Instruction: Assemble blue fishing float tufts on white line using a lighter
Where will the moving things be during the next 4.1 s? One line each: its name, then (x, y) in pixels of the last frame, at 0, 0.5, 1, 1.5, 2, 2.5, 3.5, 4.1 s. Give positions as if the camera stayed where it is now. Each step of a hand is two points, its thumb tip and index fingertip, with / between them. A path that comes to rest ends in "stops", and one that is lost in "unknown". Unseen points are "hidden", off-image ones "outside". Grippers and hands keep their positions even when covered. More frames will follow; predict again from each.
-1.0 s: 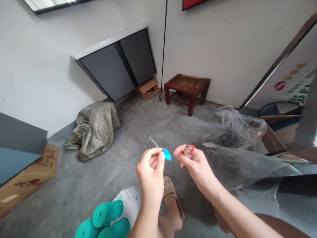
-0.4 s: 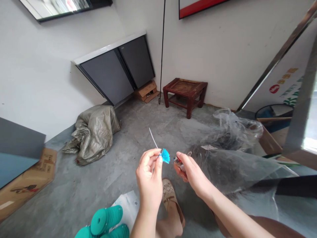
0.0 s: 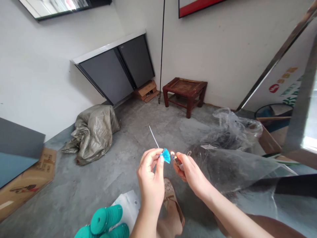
blue tuft on white line: (166, 156) (166, 156) (167, 157) (167, 157) (167, 158) (168, 158) (167, 159) (170, 162)
clear lighter with red button: (178, 161) (176, 163) (176, 164) (177, 164) (177, 164) (177, 163) (178, 162) (186, 156)
right hand: (176, 152)/(182, 171) (174, 154)/(179, 173) (174, 153)/(180, 170) (175, 154)/(180, 169) (175, 153)/(180, 169) (176, 152)/(180, 168) (177, 151)/(182, 167) (183, 142)/(176, 153)

